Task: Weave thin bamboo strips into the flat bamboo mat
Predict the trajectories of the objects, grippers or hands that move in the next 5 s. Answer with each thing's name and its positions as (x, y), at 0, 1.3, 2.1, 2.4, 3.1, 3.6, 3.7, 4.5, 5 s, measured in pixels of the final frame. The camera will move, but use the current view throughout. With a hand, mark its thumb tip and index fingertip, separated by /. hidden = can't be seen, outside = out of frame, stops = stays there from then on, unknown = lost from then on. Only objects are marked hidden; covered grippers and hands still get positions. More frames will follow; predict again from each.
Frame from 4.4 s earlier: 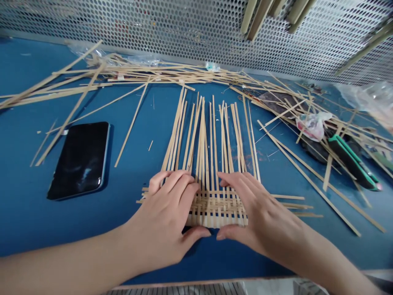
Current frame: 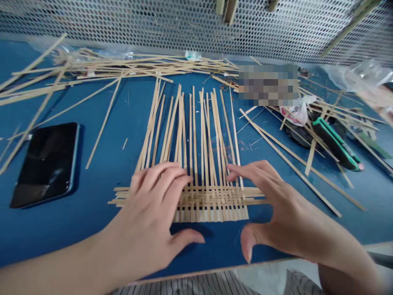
partly woven bamboo mat: (189, 182) (188, 182) (185, 182) (184, 183) (184, 183) (184, 183) (181, 182) stops
thin bamboo strip: (200, 188) (200, 189) (194, 191) (191, 190) stops
left hand: (205, 230)/(192, 184) (199, 213)/(198, 193) (185, 223)/(176, 194) (184, 220)/(175, 194) (186, 220)/(170, 191) (187, 232)/(169, 191) (168, 235)/(155, 186) (111, 193)/(120, 193) (154, 232)/(161, 203)
right hand: (231, 237)/(229, 171) (214, 213)/(200, 180) (199, 216)/(187, 188) (206, 216)/(188, 188) (197, 215)/(189, 192) (200, 215)/(188, 183) (191, 231)/(186, 184) (175, 213)/(170, 189) (220, 204)/(221, 177)

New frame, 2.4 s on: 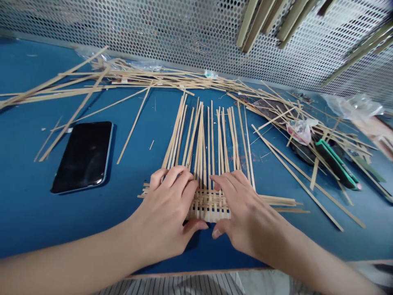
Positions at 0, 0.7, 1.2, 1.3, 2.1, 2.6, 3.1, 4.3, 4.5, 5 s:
left hand: (205, 218)/(199, 193) (206, 218)/(193, 190) (210, 229)/(192, 190) (199, 227)/(186, 183) (146, 186)/(150, 187) (182, 225)/(188, 200) (158, 224)/(163, 193) (154, 216)/(146, 182) (155, 218)/(147, 182) (155, 220)/(147, 180)
right hand: (225, 216)/(210, 189) (217, 214)/(211, 193) (218, 216)/(209, 184) (213, 229)/(210, 184) (201, 209)/(196, 188) (241, 205)/(243, 181) (257, 216)/(252, 192) (270, 188)/(271, 191) (267, 188)/(269, 199) (267, 191)/(268, 198)

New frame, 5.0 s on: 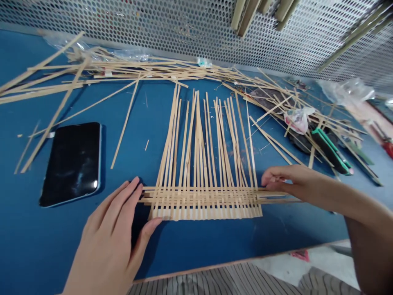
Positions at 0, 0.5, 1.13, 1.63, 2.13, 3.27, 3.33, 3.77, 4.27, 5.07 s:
thin bamboo strip: (214, 188) (215, 187) (215, 188) (214, 189) (213, 188) (213, 188) (213, 188) (214, 190) (223, 189) (172, 191)
left hand: (158, 224)/(145, 183) (175, 245)/(183, 212) (176, 250)/(188, 211) (176, 246)/(188, 210) unknown
right hand: (267, 184)/(267, 190) (271, 183)/(271, 192) (275, 184)/(272, 192) (271, 185)/(271, 192) (270, 186)/(274, 195) (277, 183)/(283, 194) (277, 183)/(282, 194) (271, 185)/(279, 196) (250, 193)/(249, 182) (175, 194)/(159, 178)

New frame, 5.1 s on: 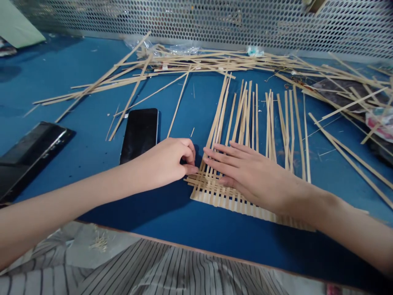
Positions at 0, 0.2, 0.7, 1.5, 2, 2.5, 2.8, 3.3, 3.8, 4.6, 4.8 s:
thin bamboo strip: (212, 176) (211, 176) (261, 185) (260, 181) (258, 180) (267, 182) (271, 185) (272, 185) (282, 186) (254, 182) (300, 191)
left hand: (197, 169)/(189, 173) (196, 167)/(189, 173) (226, 197)/(222, 169) (241, 200)/(240, 180) (241, 199)/(240, 181) (261, 215)/(259, 184) (268, 210)/(265, 187) (265, 206)/(266, 193) (279, 219)/(280, 195) (289, 217)/(305, 201) (296, 213)/(307, 191)
right hand: (218, 180)/(203, 161) (215, 182)/(203, 162) (257, 200)/(262, 169) (253, 208)/(264, 195) (251, 209)/(262, 194) (273, 226)/(282, 177) (268, 223)/(274, 180) (276, 213)/(274, 183) (296, 240)/(308, 172) (306, 219)/(299, 181) (303, 220)/(301, 181)

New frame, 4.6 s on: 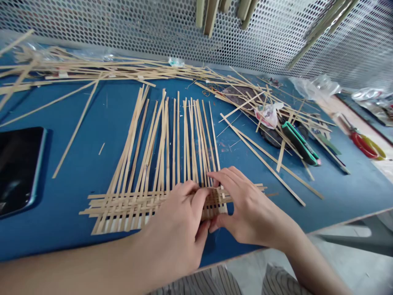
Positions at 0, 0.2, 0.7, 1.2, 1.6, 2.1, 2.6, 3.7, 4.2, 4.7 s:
thin bamboo strip: (169, 193) (207, 188) (201, 189) (200, 189) (194, 190) (194, 190) (194, 190) (194, 190) (178, 191) (177, 192)
left hand: (201, 217)/(213, 196) (203, 212)/(209, 188) (208, 215)/(201, 193) (208, 209)/(204, 193) (193, 241)/(194, 195) (194, 222)/(198, 202) (201, 273)/(207, 207) (119, 249)/(112, 198) (102, 194)/(106, 197) (97, 194)/(103, 197)
right hand: (219, 212)/(208, 179) (216, 214)/(208, 179) (211, 219)/(210, 180) (213, 214)/(209, 184) (230, 223)/(233, 174) (236, 191)/(237, 170) (258, 179)/(259, 160) (255, 195)/(247, 188) (231, 188)/(239, 190) (235, 189)/(234, 188)

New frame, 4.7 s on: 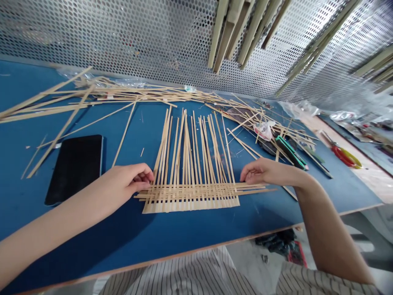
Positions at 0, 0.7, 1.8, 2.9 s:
left hand: (150, 181)/(151, 184) (151, 179)/(153, 179) (160, 185)/(163, 181) (231, 236)/(233, 194)
right hand: (245, 183)/(243, 183) (255, 184)/(248, 182) (264, 183)/(259, 181) (262, 190)/(274, 194)

